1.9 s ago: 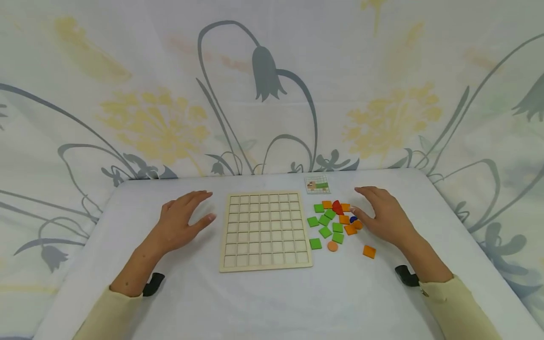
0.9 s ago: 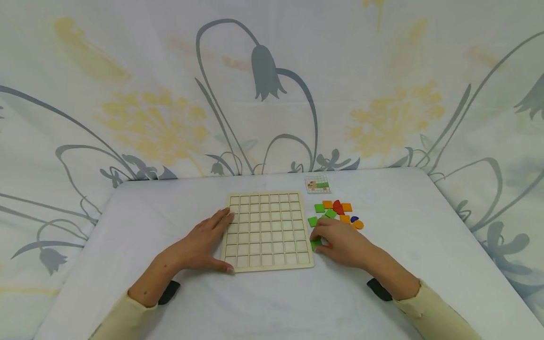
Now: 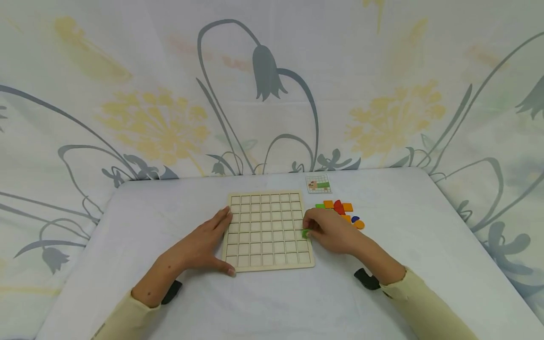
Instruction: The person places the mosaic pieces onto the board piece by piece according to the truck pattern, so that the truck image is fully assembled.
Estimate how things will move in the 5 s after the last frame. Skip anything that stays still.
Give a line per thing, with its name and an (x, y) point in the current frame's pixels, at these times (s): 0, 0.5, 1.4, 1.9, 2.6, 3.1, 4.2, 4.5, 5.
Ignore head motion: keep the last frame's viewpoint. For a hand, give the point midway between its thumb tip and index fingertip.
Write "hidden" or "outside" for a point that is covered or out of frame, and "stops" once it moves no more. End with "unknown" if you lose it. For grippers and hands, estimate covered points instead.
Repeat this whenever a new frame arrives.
green square tile: hidden hidden (315, 221) (302, 219) (299, 224) stops
green square tile: hidden hidden hidden hidden hidden (325, 220) (294, 227) (288, 230) (289, 234)
right hand: (308, 232) (301, 230) (317, 220) (305, 218) (311, 215) (328, 219) (296, 226) (290, 226) (290, 231)

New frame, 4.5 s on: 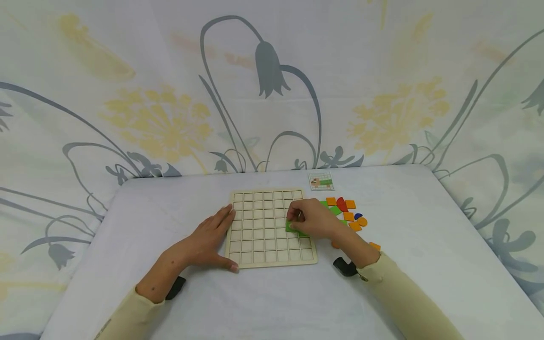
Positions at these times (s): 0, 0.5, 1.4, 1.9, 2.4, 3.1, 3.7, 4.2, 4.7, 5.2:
green square tile: hidden hidden (330, 231) (325, 229) (299, 219) (290, 222) stops
green square tile: (324, 203) (324, 203) (324, 203) (324, 203) hidden hidden (323, 205) (322, 206) (304, 212) (282, 223)
right hand: (292, 224) (293, 228) (332, 232) (327, 229) (301, 216) (295, 217) (321, 205) (324, 206) (307, 209) (285, 221)

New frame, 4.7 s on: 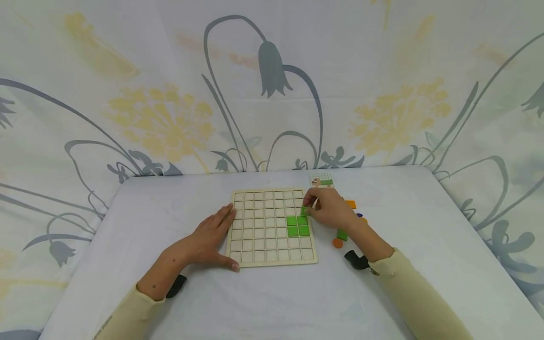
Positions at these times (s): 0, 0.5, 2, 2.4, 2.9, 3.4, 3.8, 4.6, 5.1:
green square tile: (305, 212) (283, 222) (282, 232) stops
green square tile: (342, 224) (342, 224) hidden (342, 225) (338, 224) (316, 218) (294, 216) (281, 218) (281, 221)
right hand: (307, 209) (286, 220) (337, 220) (344, 224) (340, 222) (319, 217) (298, 214) (284, 215) (297, 214)

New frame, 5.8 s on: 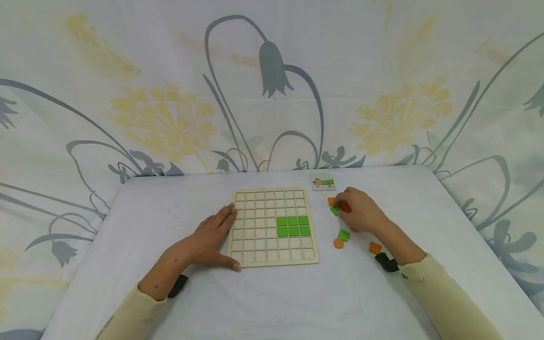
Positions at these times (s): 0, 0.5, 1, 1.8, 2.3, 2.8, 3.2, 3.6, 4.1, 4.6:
green square tile: (336, 211) (333, 214) (312, 215) (275, 225) (272, 232) stops
right hand: (338, 209) (335, 213) (312, 214) (277, 222) (273, 227) (293, 223) (332, 224) (344, 231) stops

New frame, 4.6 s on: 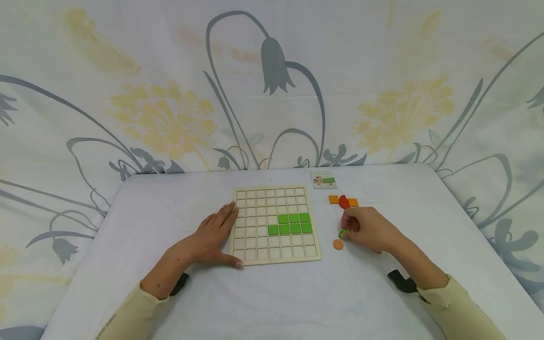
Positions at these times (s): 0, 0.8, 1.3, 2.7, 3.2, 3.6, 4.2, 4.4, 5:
green square tile: (343, 233) (305, 220) (283, 216) (272, 219) stops
orange square tile: (351, 214) (351, 214) (351, 214) (351, 214) (351, 214) (351, 214) (349, 216) (346, 214) (308, 217)
right hand: (344, 232) (307, 218) (286, 212) (286, 219) (328, 211) (354, 212) (351, 216) (347, 214) (309, 216)

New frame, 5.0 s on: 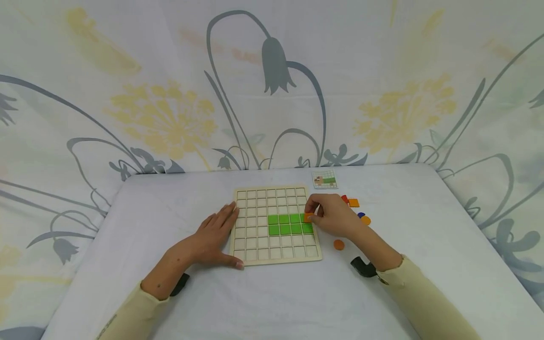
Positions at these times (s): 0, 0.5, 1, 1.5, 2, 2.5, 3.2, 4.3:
orange square tile: (309, 217) (280, 219) (263, 222) (262, 228) stops
right hand: (310, 216) (282, 218) (265, 221) (264, 226) (265, 226) (298, 227) (355, 222) (349, 232)

